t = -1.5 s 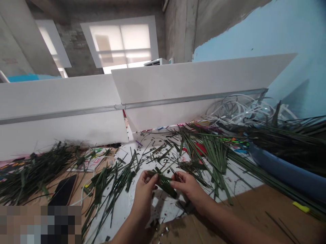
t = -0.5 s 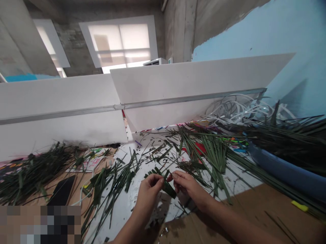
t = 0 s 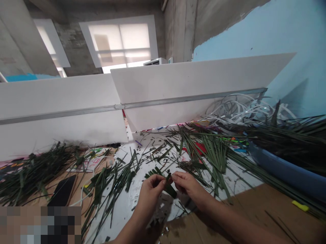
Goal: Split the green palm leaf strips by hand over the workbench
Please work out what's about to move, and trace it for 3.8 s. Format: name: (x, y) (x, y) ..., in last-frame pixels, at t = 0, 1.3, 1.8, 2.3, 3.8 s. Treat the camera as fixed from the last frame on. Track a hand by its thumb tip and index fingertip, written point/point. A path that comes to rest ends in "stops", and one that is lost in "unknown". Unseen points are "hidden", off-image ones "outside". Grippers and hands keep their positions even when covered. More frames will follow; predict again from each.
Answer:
bunch of short green palm leaf strips: (168, 188) (163, 183) (162, 173) (165, 177) (166, 178)
small purple splitting tool: hidden (177, 185) (176, 180) (176, 179) (179, 178)
left hand: (168, 181)/(167, 184) (153, 178)/(152, 184) (167, 180)/(167, 178) (171, 185)/(168, 180) (171, 180)/(171, 175)
right hand: (171, 175)/(172, 186) (178, 188)/(176, 189) (172, 184)/(174, 185) (170, 182)/(174, 183) (171, 179)/(171, 180)

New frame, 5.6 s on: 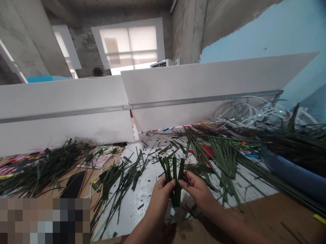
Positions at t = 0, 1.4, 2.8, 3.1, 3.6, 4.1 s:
bunch of short green palm leaf strips: (174, 181) (158, 179) (174, 189) stops
green palm leaf strip: hidden (176, 179) (165, 176) (171, 180) (175, 181) (180, 181)
small purple splitting tool: (185, 178) (184, 185) (185, 180) (186, 178) (189, 174) hidden
left hand: (178, 180)/(178, 178) (163, 171)/(162, 173) (166, 174)/(163, 176) (167, 182)/(162, 181) (171, 183)/(172, 187) (178, 187)/(176, 191)
right hand: (179, 180)/(178, 182) (177, 187)/(180, 190) (176, 183)/(179, 185) (180, 181)/(183, 184) (181, 178)/(185, 179) (189, 163)/(184, 169)

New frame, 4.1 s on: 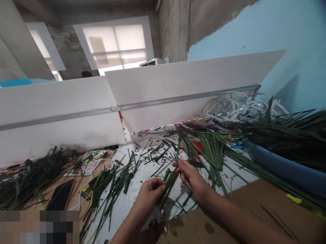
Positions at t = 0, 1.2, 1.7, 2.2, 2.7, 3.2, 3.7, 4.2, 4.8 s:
green palm leaf strip: (170, 180) (168, 181) (169, 185) (118, 169) hidden hidden hidden hidden hidden
left hand: (168, 186)/(167, 190) (171, 184)/(170, 187) (172, 187)/(172, 189) (119, 170)/(121, 170) (144, 175)/(145, 176) (164, 190)/(164, 191) (161, 180)/(160, 182) (163, 173)/(159, 177) (162, 176)/(156, 174)
right hand: (177, 161)/(175, 167) (170, 174)/(169, 183) (169, 174)/(172, 184) (175, 173)/(174, 169) (180, 181)/(174, 177) (178, 179)/(174, 177) (174, 170)/(178, 170) (169, 184)/(167, 183) (170, 175)/(168, 172)

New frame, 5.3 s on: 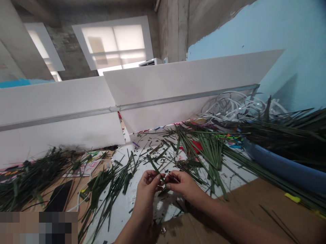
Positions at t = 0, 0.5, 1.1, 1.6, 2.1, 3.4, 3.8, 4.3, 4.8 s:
bunch of short green palm leaf strips: (165, 190) hidden hidden hidden hidden (169, 182) (166, 168) (171, 172) (163, 175)
green palm leaf strip: (156, 170) (163, 187) (162, 180) (165, 181) (162, 186) hidden hidden hidden hidden
left hand: (162, 174)/(157, 175) (163, 178)/(168, 187) (167, 181)/(163, 183) (171, 182)/(167, 185) (166, 179)/(164, 181) (159, 187)/(161, 189) (159, 179)/(159, 184) (167, 177)/(165, 181) (169, 180)/(165, 187)
right hand: (165, 186)/(167, 184) (180, 172)/(172, 174) (168, 173)/(169, 181) (168, 175)/(170, 183) (170, 170)/(170, 179) (177, 174)/(176, 174) (171, 170)/(173, 173) (171, 172)/(171, 171) (171, 172)/(170, 171)

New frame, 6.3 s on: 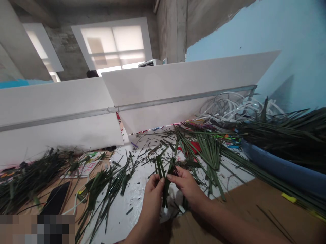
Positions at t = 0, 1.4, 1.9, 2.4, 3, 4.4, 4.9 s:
green palm leaf strip: (169, 176) (176, 168) (176, 172) (178, 162) (174, 169) (163, 159) (168, 174)
small purple splitting tool: hidden hidden hidden hidden (181, 165) (182, 162) (186, 159)
right hand: (166, 175)/(165, 173) (174, 166)/(177, 168) (173, 170)/(175, 169) (172, 165)/(174, 164) (172, 166)/(170, 166) (173, 165)/(175, 165) (177, 160)/(177, 156)

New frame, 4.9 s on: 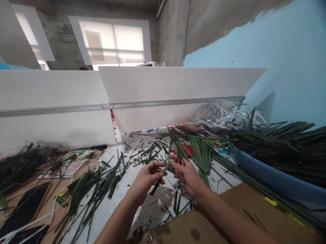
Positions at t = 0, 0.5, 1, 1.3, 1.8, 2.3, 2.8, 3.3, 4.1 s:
green palm leaf strip: (161, 176) (162, 179) (160, 174) (161, 177) (161, 179) (161, 180) (160, 176) (159, 170) (161, 167)
small purple splitting tool: (179, 161) (178, 163) (173, 176) (173, 178) (173, 181) (172, 180) (172, 179) (172, 171) (171, 176)
left hand: (167, 173)/(165, 167) (167, 172)/(167, 176) (162, 168)/(158, 170) (164, 170)/(160, 171) (165, 171)/(162, 172) (165, 173)/(162, 172) (160, 166)/(155, 166) (155, 165)/(152, 161) (162, 169)/(160, 171)
right hand: (171, 162)/(171, 158) (170, 163)/(170, 162) (168, 163)/(165, 171) (164, 168)/(165, 174) (166, 167)/(166, 173) (164, 167)/(166, 174) (166, 166)/(165, 172) (164, 172)/(167, 174) (167, 163)/(166, 172)

